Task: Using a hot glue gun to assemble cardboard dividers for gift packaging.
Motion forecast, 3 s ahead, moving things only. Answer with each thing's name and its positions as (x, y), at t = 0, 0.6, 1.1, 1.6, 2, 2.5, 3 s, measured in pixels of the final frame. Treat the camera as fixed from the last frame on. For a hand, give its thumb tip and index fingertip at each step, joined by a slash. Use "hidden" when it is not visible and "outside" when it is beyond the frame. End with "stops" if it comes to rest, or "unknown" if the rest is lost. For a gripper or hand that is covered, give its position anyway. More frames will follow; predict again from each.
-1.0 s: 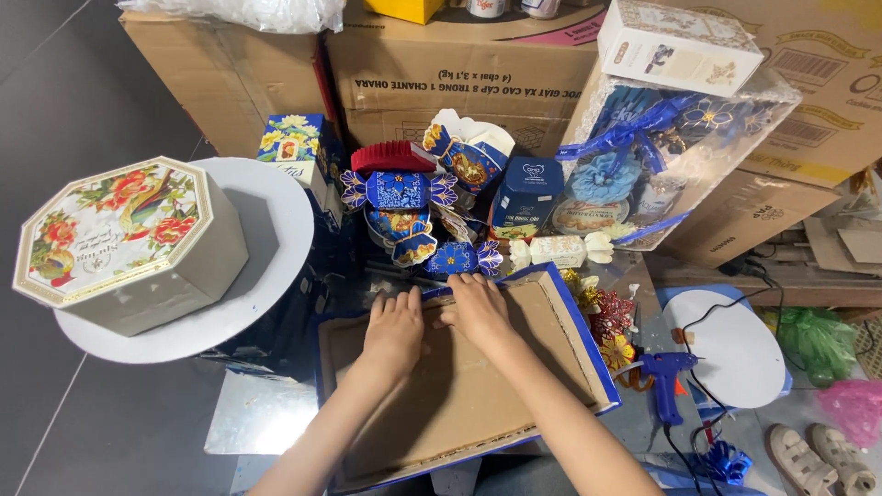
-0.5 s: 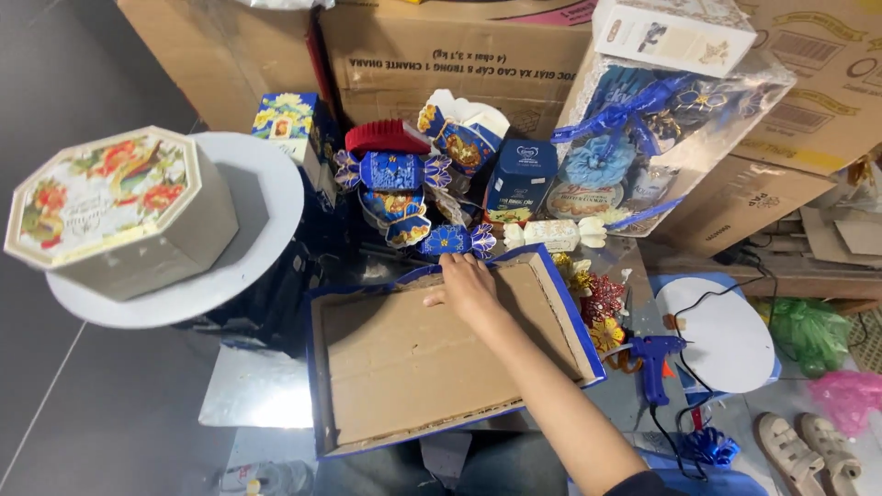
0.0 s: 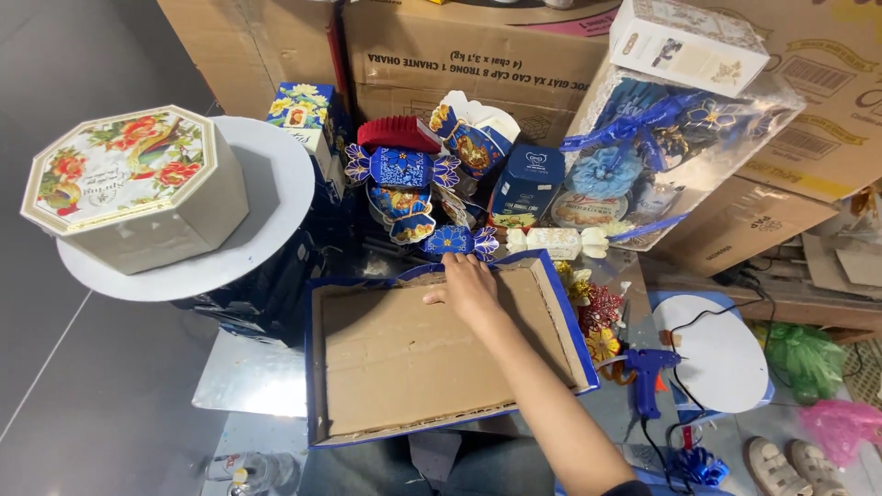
left hand: (71, 8)/(153, 39) (58, 83)/(108, 89) (88, 125)/(121, 128) outside/(76, 214) (382, 267)/(384, 239) (426, 310)/(408, 275) (433, 314)/(409, 279)

